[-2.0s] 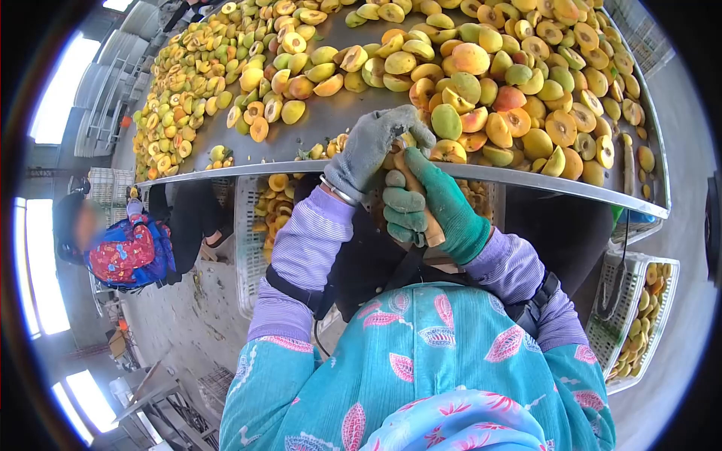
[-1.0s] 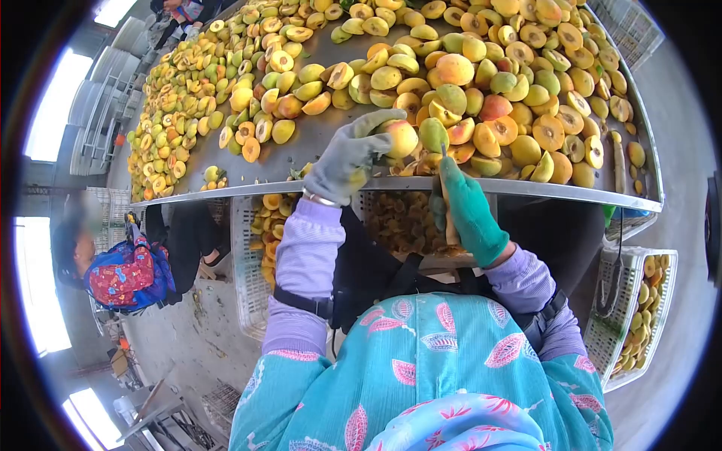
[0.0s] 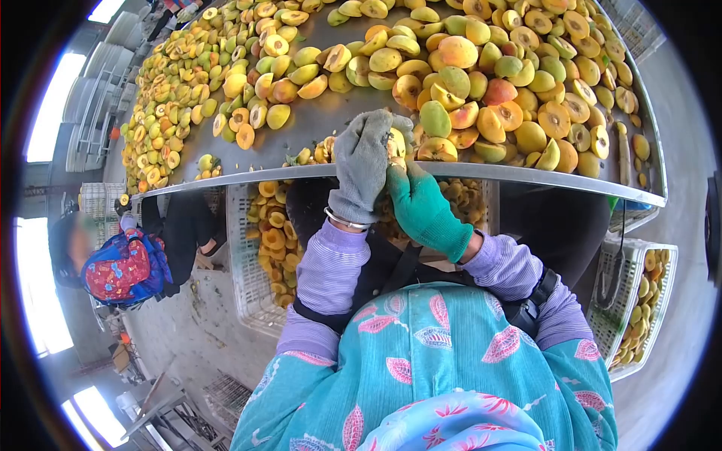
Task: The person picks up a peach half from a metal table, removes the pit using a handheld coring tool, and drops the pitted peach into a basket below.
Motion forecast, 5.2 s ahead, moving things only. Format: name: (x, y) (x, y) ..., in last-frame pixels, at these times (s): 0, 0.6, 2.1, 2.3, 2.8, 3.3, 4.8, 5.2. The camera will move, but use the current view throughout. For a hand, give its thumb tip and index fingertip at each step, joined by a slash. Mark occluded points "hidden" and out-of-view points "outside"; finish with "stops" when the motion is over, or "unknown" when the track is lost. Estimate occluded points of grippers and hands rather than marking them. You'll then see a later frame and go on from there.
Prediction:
wooden-handled coring tool: (400, 180) (407, 167) (406, 190) (403, 196) (355, 226) (444, 231) (411, 188) (415, 184)
blushed yellow peach half: (394, 145) (402, 133) (402, 137) (404, 146) (318, 177) hidden hidden hidden
green peach half: (435, 118) (435, 118) (435, 118) (435, 118) (435, 118) (440, 108) (413, 136) (413, 132)
left hand: (380, 114)/(401, 124) (385, 103)/(405, 110) (410, 109)/(423, 131) (413, 119)/(420, 137) (295, 147)/(322, 144) (443, 111)/(425, 96) (417, 105)/(430, 123) (405, 106)/(421, 117)
right hand: (388, 166)/(390, 177) (400, 157)/(395, 162) (402, 139)/(382, 172) (395, 152)/(379, 187) (340, 187)/(338, 228) (426, 196)/(426, 223) (408, 151)/(393, 180) (405, 153)/(394, 187)

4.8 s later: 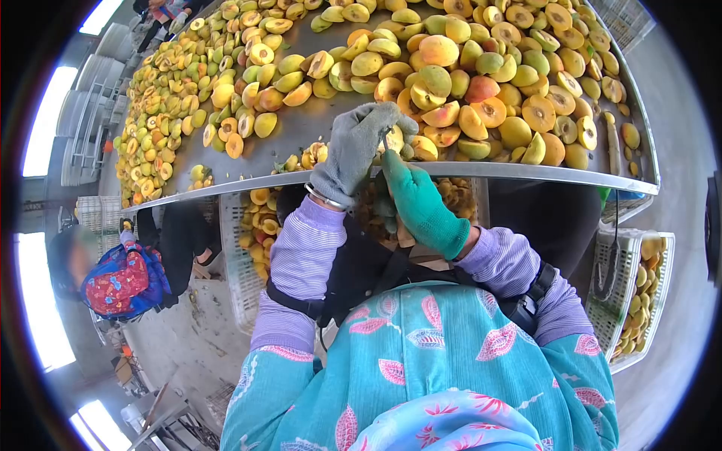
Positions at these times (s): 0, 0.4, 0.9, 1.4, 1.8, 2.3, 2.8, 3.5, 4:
wooden-handled coring tool: (394, 189) (397, 185) (403, 182) (407, 170) (396, 175) (415, 238) (417, 173) (409, 163) (397, 172)
green peach half: (393, 139) (392, 135) (410, 123) (409, 116) (398, 124) hidden hidden hidden hidden
orange-yellow peach half: (422, 149) (422, 149) (422, 149) (422, 149) (422, 149) (422, 149) (396, 135) (402, 134) (387, 143)
left hand: (393, 108)/(409, 124) (382, 110)/(399, 119) (418, 103)/(422, 113) (417, 97)/(421, 111) (397, 95)/(418, 113) (293, 161)/(287, 157) (388, 121)/(400, 113) (380, 112)/(397, 113) (372, 113)/(391, 120)
right hand: (388, 153)/(376, 183) (384, 156)/(376, 190) (396, 136)/(383, 165) (400, 121)/(385, 149) (393, 130)/(377, 168) (393, 203)/(396, 230) (400, 166)/(412, 169) (401, 155)/(398, 164) (389, 161)/(384, 175)

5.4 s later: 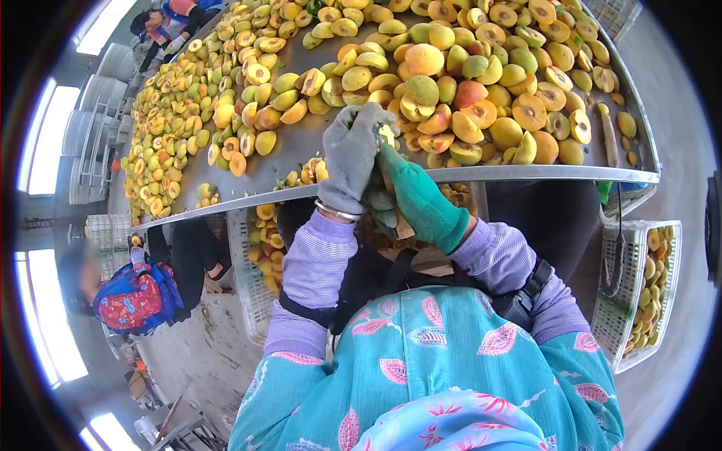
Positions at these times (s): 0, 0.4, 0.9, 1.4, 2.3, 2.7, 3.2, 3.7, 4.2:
wooden-handled coring tool: (390, 187) (398, 189) (400, 175) (392, 171) (435, 194) (364, 249) (410, 216) (355, 170) (361, 170)
orange-yellow peach half: (385, 134) (401, 136) (385, 152) (378, 150) (457, 137) (314, 190) hidden hidden hidden
orange-tinged peach half: (293, 113) (293, 113) (293, 113) (293, 113) (293, 113) (293, 113) (298, 107) (330, 154) (345, 156)
left hand: (373, 107)/(384, 116) (397, 112)/(399, 121) (360, 123)/(382, 122) (352, 125)/(371, 122) (425, 88)/(452, 131) (294, 177)/(314, 175) (306, 107)/(294, 101) (336, 148)/(329, 134) (353, 155)/(346, 139)
right hand: (383, 144)/(366, 180) (390, 150)/(376, 178) (388, 173)/(387, 172) (376, 173)/(376, 179) (427, 145)/(431, 188) (351, 204)/(356, 252) (392, 185)/(392, 212) (346, 172)/(359, 173) (353, 176)/(367, 176)

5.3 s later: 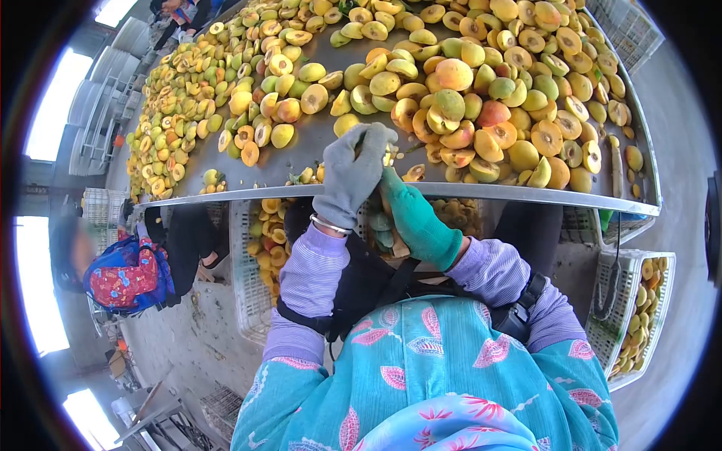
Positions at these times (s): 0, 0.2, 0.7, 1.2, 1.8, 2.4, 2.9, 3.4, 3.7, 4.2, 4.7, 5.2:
wooden-handled coring tool: (388, 209) (384, 195) (397, 167) (407, 205) (380, 216) (397, 252) (368, 187) (390, 193) (398, 195) (411, 222) (406, 238) (397, 171)
orange-tinged peach half: (387, 153) (383, 141) (392, 140) (403, 163) (358, 165) hidden hidden hidden hidden hidden hidden hidden
yellow peach half: (282, 135) (282, 135) (282, 135) (282, 135) (282, 135) (282, 135) (337, 161) (373, 176) (382, 177) (404, 174) hidden hidden
yellow peach half: (346, 125) (346, 125) (346, 125) (346, 125) (346, 125) (346, 125) (346, 125) (346, 125) (346, 125) (346, 125) (346, 125) (380, 156)
left hand: (375, 126)/(389, 134) (367, 113)/(385, 120) (369, 124)/(386, 119) (418, 149)/(410, 163) (337, 139)/(367, 146) (277, 144)/(263, 145) (326, 159)/(340, 133) (366, 160)/(373, 153) (396, 176)/(395, 151) (400, 143)/(416, 165) (322, 134)/(305, 144) (369, 137)/(391, 135)
right hand: (382, 166)/(368, 201) (376, 164)/(367, 188) (391, 165)/(390, 167) (402, 165)/(397, 196) (372, 179)/(371, 216) (386, 222)/(383, 252) (360, 191)/(369, 194) (379, 194)/(385, 201) (392, 187)/(382, 209) (407, 184)/(399, 220) (399, 204)/(394, 238) (387, 171)/(390, 179)

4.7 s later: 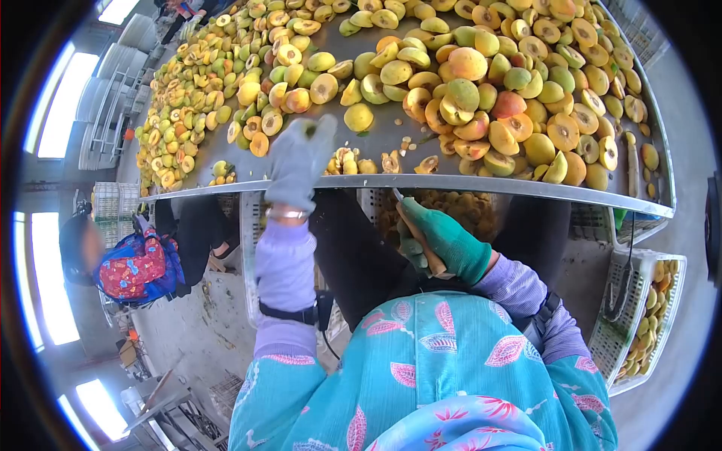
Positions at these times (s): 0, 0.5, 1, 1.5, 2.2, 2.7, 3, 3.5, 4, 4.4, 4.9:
wooden-handled coring tool: (417, 233) (409, 163) (415, 181) (416, 178) (400, 208) (436, 215) (393, 166) (403, 180) (406, 182) (416, 178) (413, 185)
yellow peach half: (359, 117) (391, 147) (406, 159) (409, 151) (346, 176) hidden hidden hidden hidden hidden hidden
yellow peach half: (351, 94) (351, 94) (351, 94) (351, 94) (351, 94) (356, 74) (356, 130) (393, 158) (399, 148) (397, 162) (409, 158)
left hand: (331, 125)/(314, 135) (379, 128)/(402, 126) (386, 136)/(411, 136) (388, 127)/(414, 130) (357, 159)/(357, 148) (353, 87)/(360, 72) (356, 125)/(365, 111) (378, 136)/(407, 142) (383, 129)/(403, 125) (382, 140)/(387, 128) (394, 130)/(416, 136)
right hand: (410, 197)/(405, 233) (398, 163)/(401, 172) (404, 179)/(398, 194) (408, 176)/(400, 191) (393, 165)/(390, 207) (425, 173)/(422, 208) (391, 165)/(394, 182) (394, 178)/(394, 186) (404, 163)/(394, 184) (404, 177)/(406, 189) (405, 174)/(398, 197)

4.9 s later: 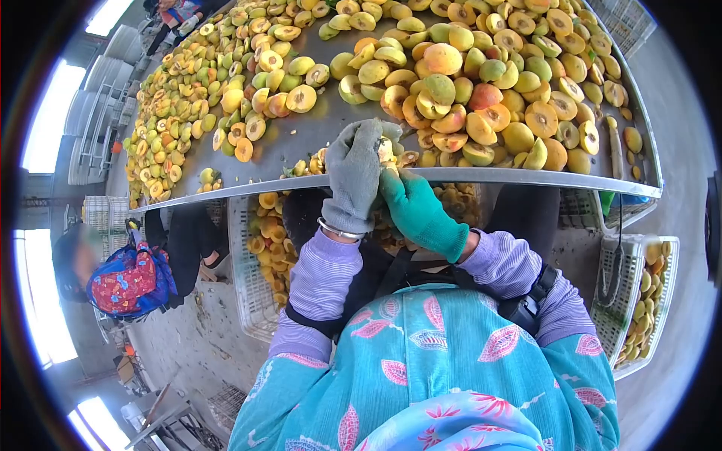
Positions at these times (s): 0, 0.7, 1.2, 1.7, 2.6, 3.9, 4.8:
wooden-handled coring tool: (391, 177) (401, 192) (407, 192) (408, 223) (383, 173) (405, 221) (388, 153)
yellow peach half: (386, 151) (401, 137) (380, 140) hidden hidden hidden hidden
yellow peach half: (301, 98) (301, 98) (301, 98) (307, 94) (376, 144) (318, 178) hidden
yellow-green peach half: (352, 89) (352, 89) (352, 89) (352, 89) (352, 89) (352, 89) (363, 138)
left hand: (369, 125)/(392, 130) (386, 106)/(405, 121) (352, 106)/(378, 110) (303, 93)/(288, 96) (359, 113)/(381, 123) (296, 151)/(330, 153) (368, 129)/(366, 118)
right hand: (383, 167)/(378, 190) (392, 150)/(383, 190) (403, 150)/(398, 189) (391, 186)/(390, 224) (371, 172)/(368, 172) (405, 179)/(403, 225) (375, 153)/(380, 163)

